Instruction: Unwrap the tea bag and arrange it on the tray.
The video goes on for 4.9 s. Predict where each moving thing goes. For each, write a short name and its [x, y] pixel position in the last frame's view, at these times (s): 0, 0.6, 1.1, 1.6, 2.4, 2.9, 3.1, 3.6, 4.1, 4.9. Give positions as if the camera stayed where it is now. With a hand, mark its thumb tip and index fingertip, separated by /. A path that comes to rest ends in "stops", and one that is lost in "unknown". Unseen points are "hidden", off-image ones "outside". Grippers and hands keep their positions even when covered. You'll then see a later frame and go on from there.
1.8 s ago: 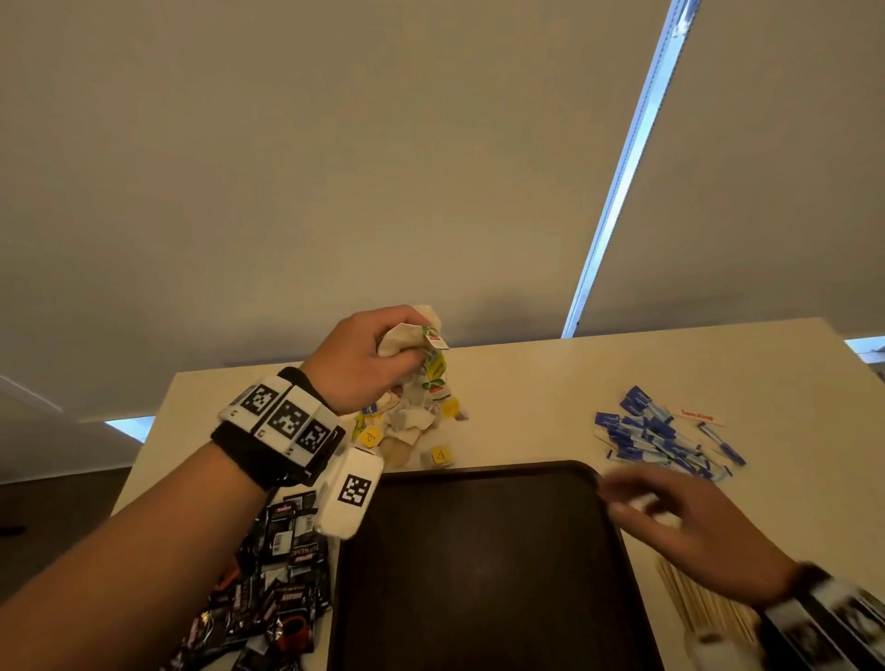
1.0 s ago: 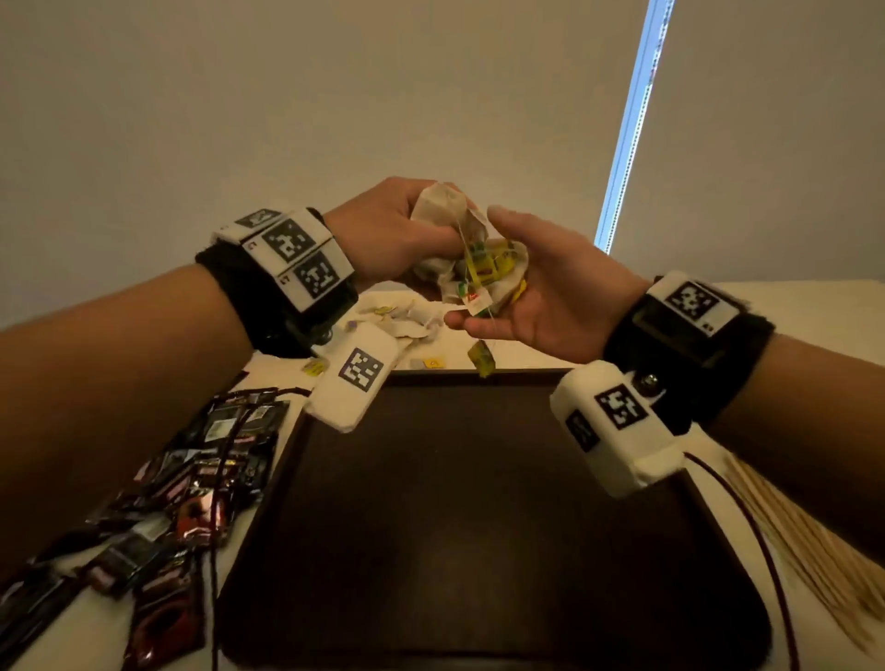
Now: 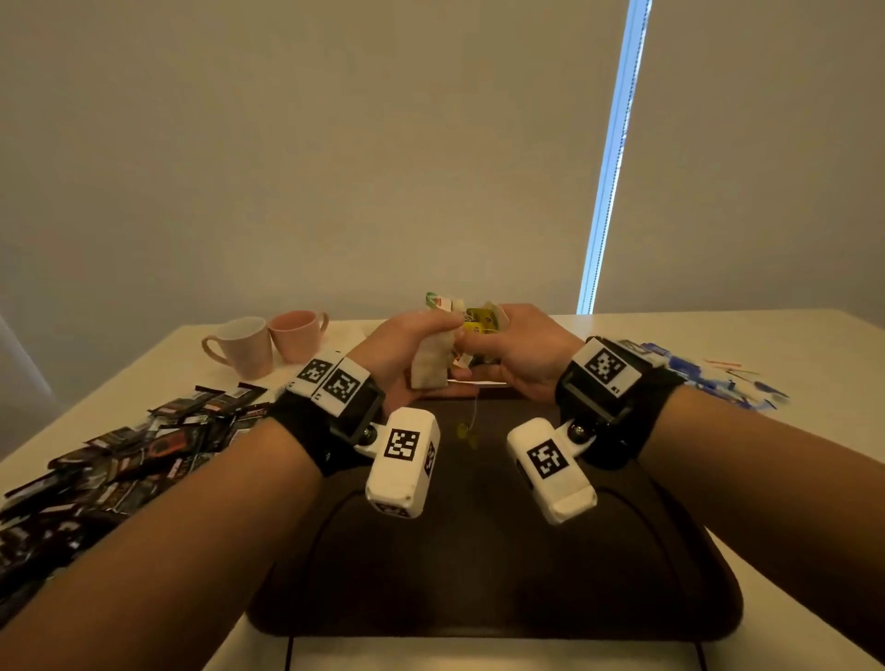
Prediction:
bunch of tea bags: [451, 339] [448, 315] [455, 330] [457, 320] [444, 302] [468, 321] [474, 322] [463, 310] [445, 296] [431, 298]
tea bag with green-yellow tag: hidden hidden hidden hidden hidden hidden hidden [493, 296] [523, 295] [509, 320]
flat tea bag with long string: hidden hidden hidden hidden hidden [480, 368] [520, 365] [508, 361] [457, 345] [451, 360]
left hand: [469, 320]/[474, 326] [455, 298]/[462, 300] [464, 304]/[474, 320] [468, 296]/[473, 312] [454, 290]/[459, 297] [491, 313]/[491, 315] [495, 317]/[495, 318] [479, 304]/[487, 307] [456, 296]/[466, 292] [475, 290]/[454, 306]
right hand: [451, 337]/[446, 327] [449, 316]/[456, 318] [465, 325]/[465, 327] [467, 318]/[467, 319] [494, 288]/[483, 300] [475, 288]/[471, 284] [483, 287]/[482, 290] [497, 291]/[490, 287] [527, 277]/[521, 265] [507, 290]/[507, 289]

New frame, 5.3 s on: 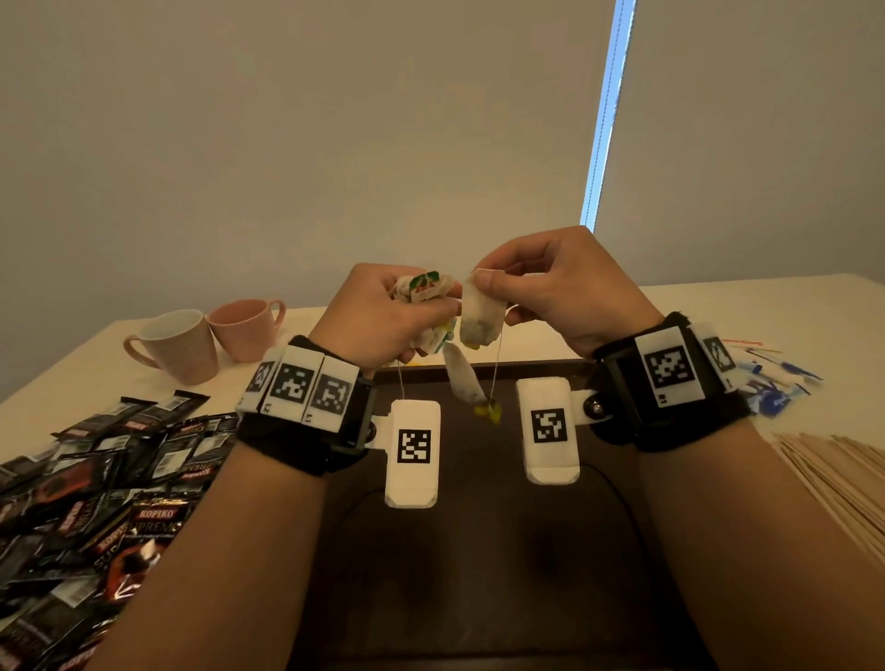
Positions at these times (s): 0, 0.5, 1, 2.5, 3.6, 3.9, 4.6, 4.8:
bunch of tea bags: [427, 307] [392, 276] [366, 255] [414, 285] [410, 289] [410, 290] [403, 297] [372, 291]
tea bag with green-yellow tag: [480, 311] [443, 262] [421, 238] [476, 282] [465, 287] [465, 286] [460, 299] [445, 320]
flat tea bag with long string: [463, 375] [417, 338] [401, 320] [448, 363] [431, 364] [449, 361] [437, 372] [408, 366]
left hand: [457, 297]/[463, 293] [422, 251]/[422, 273] [401, 226]/[397, 248] [451, 264]/[444, 287] [449, 268]/[436, 292] [446, 267]/[438, 290] [440, 278]/[438, 291] [412, 278]/[413, 290]
right hand: [477, 274]/[474, 272] [451, 305]/[451, 305] [424, 335]/[420, 345] [507, 282]/[494, 281] [490, 233]/[483, 226] [472, 259]/[471, 233] [463, 279]/[470, 278] [452, 302]/[454, 298]

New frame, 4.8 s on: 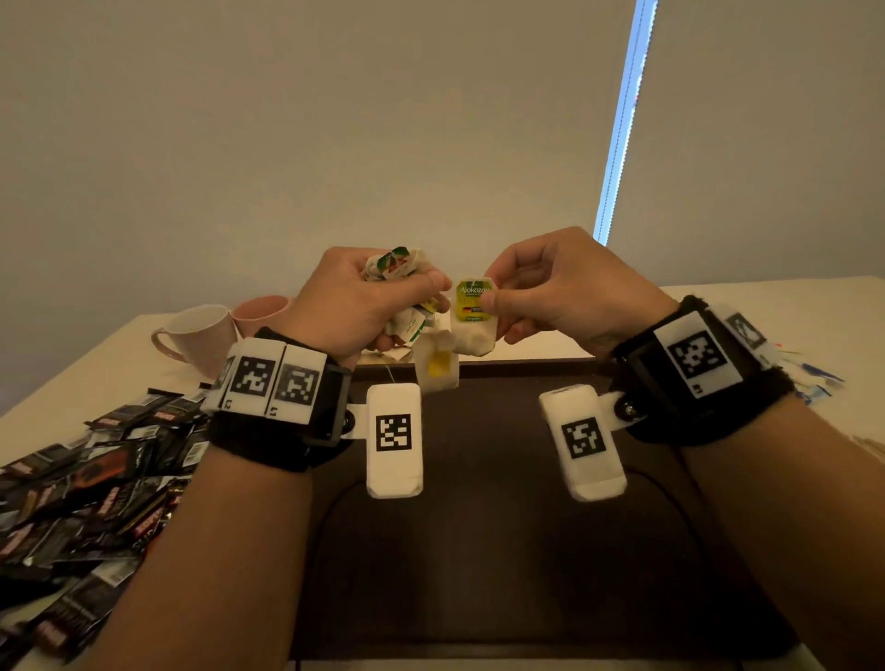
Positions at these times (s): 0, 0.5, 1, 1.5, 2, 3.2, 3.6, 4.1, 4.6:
bunch of tea bags: [401, 288] [298, 253] [283, 254] [307, 260] [381, 284] [386, 287] [371, 284] [344, 262] [331, 261]
tea bag with green-yellow tag: [473, 317] [363, 365] [346, 369] [356, 368] [329, 361] stops
white tea bag with loose string: hidden hidden hidden hidden hidden [404, 255] [424, 254] [454, 274] [502, 259]
flat tea bag with long string: [436, 361] [334, 329] [305, 319] [330, 329] [418, 361] [412, 364] [422, 359] [372, 340] [344, 333]
left hand: [441, 275]/[441, 287] [334, 228]/[344, 243] [314, 226]/[327, 240] [339, 239]/[349, 251] [414, 269]/[416, 288] [412, 269]/[412, 279] [391, 274]/[401, 271] [353, 246]/[372, 245] [344, 240]/[358, 241]
right hand: [479, 299]/[481, 296] [391, 354]/[388, 343] [365, 360]/[361, 352] [365, 364]/[375, 355] [415, 245]/[407, 255] [425, 229]/[421, 237] [443, 219]/[439, 229] [459, 240]/[459, 252] [514, 228]/[513, 238]

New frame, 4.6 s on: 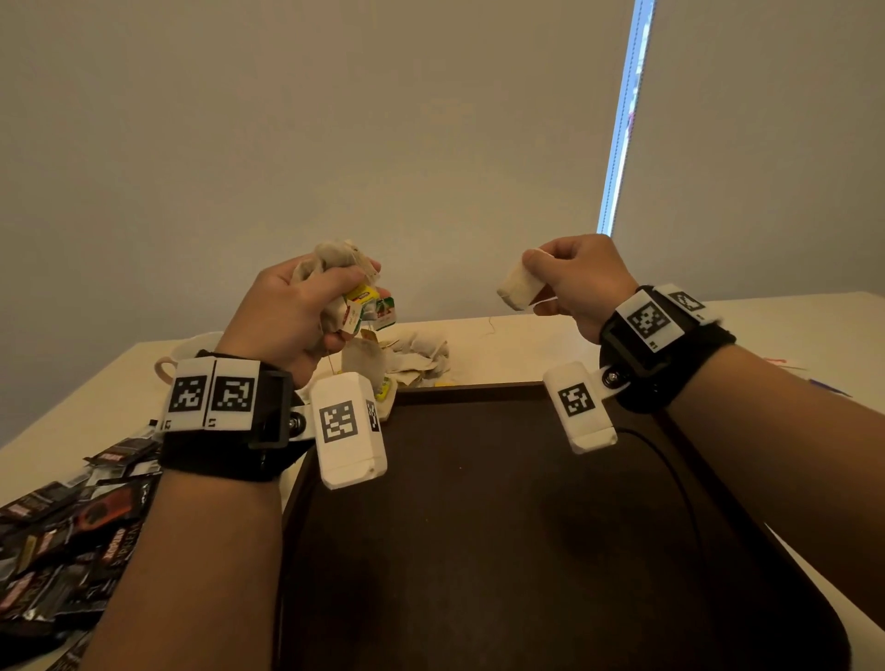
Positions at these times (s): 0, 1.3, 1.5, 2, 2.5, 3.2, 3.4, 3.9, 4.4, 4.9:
bunch of tea bags: [348, 288] [347, 284] [363, 291] [394, 310] [387, 302] [361, 300] [357, 299] [331, 285] [300, 279] [298, 278]
white tea bag with loose string: [521, 284] [453, 386] stops
tea bag with yellow tag: hidden hidden hidden [393, 280] [424, 283] [438, 275] [450, 276] [455, 315] [411, 396] [418, 395]
flat tea bag with long string: [362, 360] [359, 356] [412, 375] [425, 397] [398, 384] [399, 374] [413, 376] [377, 364] [347, 357] [357, 361]
left hand: [362, 267]/[375, 267] [373, 265]/[375, 274] [387, 271]/[387, 279] [428, 298]/[425, 289] [401, 285]/[404, 295] [374, 281]/[396, 277] [371, 280]/[390, 280] [344, 267]/[361, 271] [313, 260]/[332, 263] [308, 259]/[328, 263]
right hand: [526, 252]/[525, 261] [450, 364]/[453, 357] [434, 304]/[439, 312] [407, 271]/[405, 273] [432, 263]/[427, 265] [452, 257]/[451, 256] [471, 259]/[468, 261] [458, 300]/[455, 284] [412, 385]/[411, 376] [412, 380]/[414, 370]

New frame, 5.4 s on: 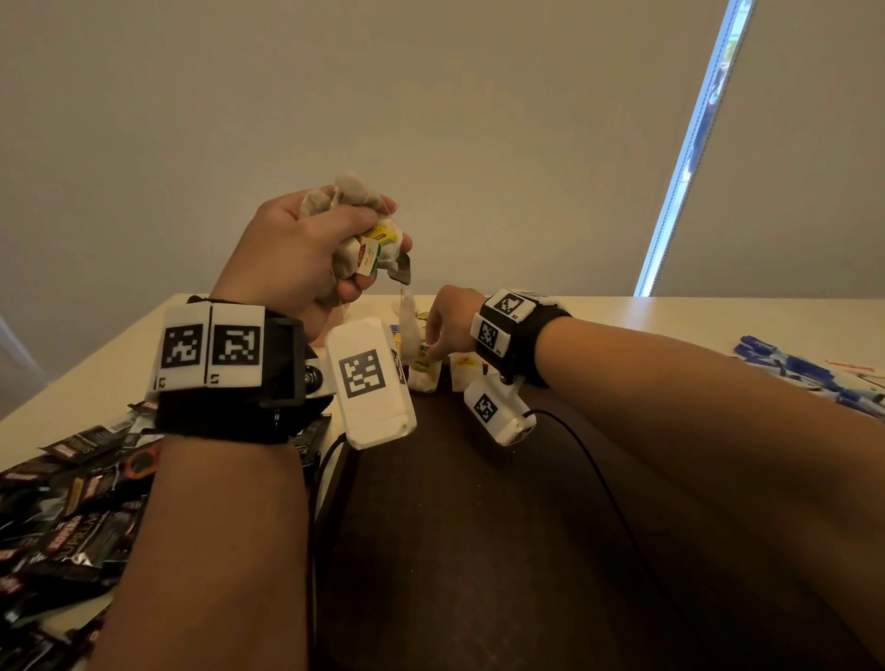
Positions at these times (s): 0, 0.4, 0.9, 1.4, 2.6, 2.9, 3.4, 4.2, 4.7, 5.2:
bunch of tea bags: [358, 230] [352, 225] [354, 227] [360, 228] [442, 253] [515, 278] [502, 261] [487, 241] [491, 268] [542, 297]
tea bag with green-yellow tag: [425, 371] [409, 366] [403, 355] hidden hidden hidden hidden hidden [482, 349] [482, 349]
tea bag with yellow tag: [465, 371] [465, 371] [465, 371] [467, 372] [480, 363] [486, 358] stops
flat tea bag with long string: [408, 327] [391, 317] [408, 324] [407, 328] [452, 335] [595, 380] [529, 354] [546, 330] [591, 297] [530, 374]
left hand: [370, 210]/[391, 215] [366, 208]/[387, 211] [367, 206]/[387, 212] [373, 208]/[392, 212] [455, 235]/[474, 238] [537, 263]/[547, 272] [524, 237]/[523, 257] [513, 215]/[521, 234] [518, 250]/[530, 256] [573, 281]/[580, 285]
right hand: [422, 357]/[429, 346] [408, 353]/[415, 348] [409, 347]/[414, 338] [456, 356]/[468, 340] [492, 250]/[489, 268] [557, 252]/[542, 275] [545, 298]/[532, 294] [541, 316]/[541, 305] [594, 262]/[589, 263] [578, 250]/[567, 242]

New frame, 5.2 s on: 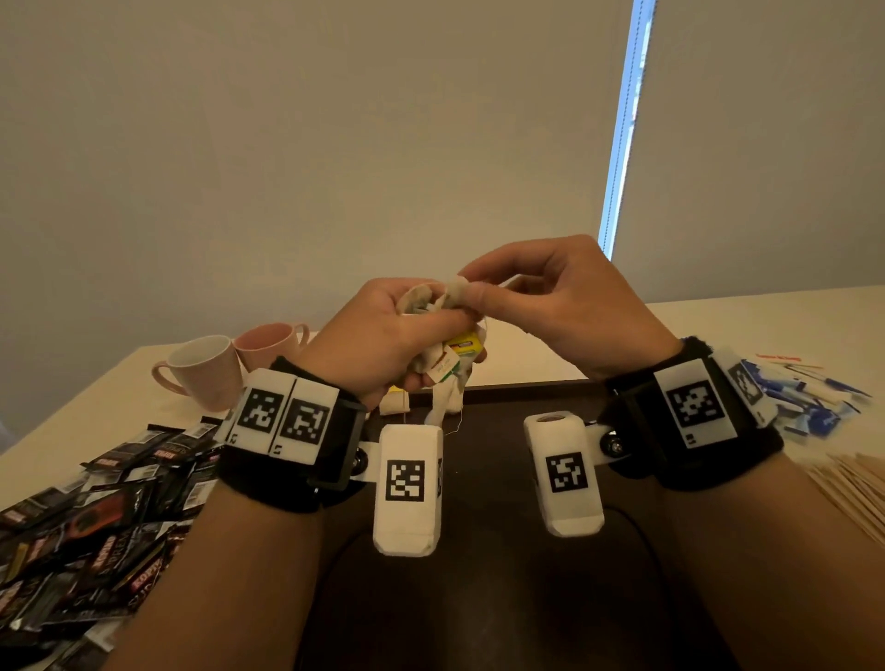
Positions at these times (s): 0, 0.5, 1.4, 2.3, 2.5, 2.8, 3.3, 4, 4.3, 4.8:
bunch of tea bags: [442, 329] [425, 319] [394, 313] [373, 302] [371, 303] [368, 302] [393, 328] [407, 315] [409, 312] [424, 325]
flat tea bag with long string: [440, 401] [494, 446] [418, 455] [416, 470] [417, 471] [418, 476] [424, 489] [433, 484] [433, 486] [435, 491]
crumpled tea bag with green-red tag: hidden [481, 295] [494, 359] [501, 365] [502, 358] [525, 335] [505, 305] [497, 299] [493, 304] [499, 327]
left hand: [468, 312]/[480, 314] [439, 281]/[453, 293] [413, 274]/[431, 283] [381, 254]/[405, 272] [378, 252]/[402, 270] [379, 256]/[405, 269] [458, 289]/[440, 318] [462, 314]/[463, 294] [468, 325]/[477, 287] [483, 344]/[494, 300]
right hand: [466, 286]/[458, 279] [490, 275]/[487, 268] [470, 343]/[476, 340] [474, 349]/[457, 350] [489, 330]/[454, 287] [505, 304]/[483, 296] [507, 275]/[493, 257] [502, 269]/[490, 250] [498, 277]/[483, 257] [485, 295]/[474, 279]

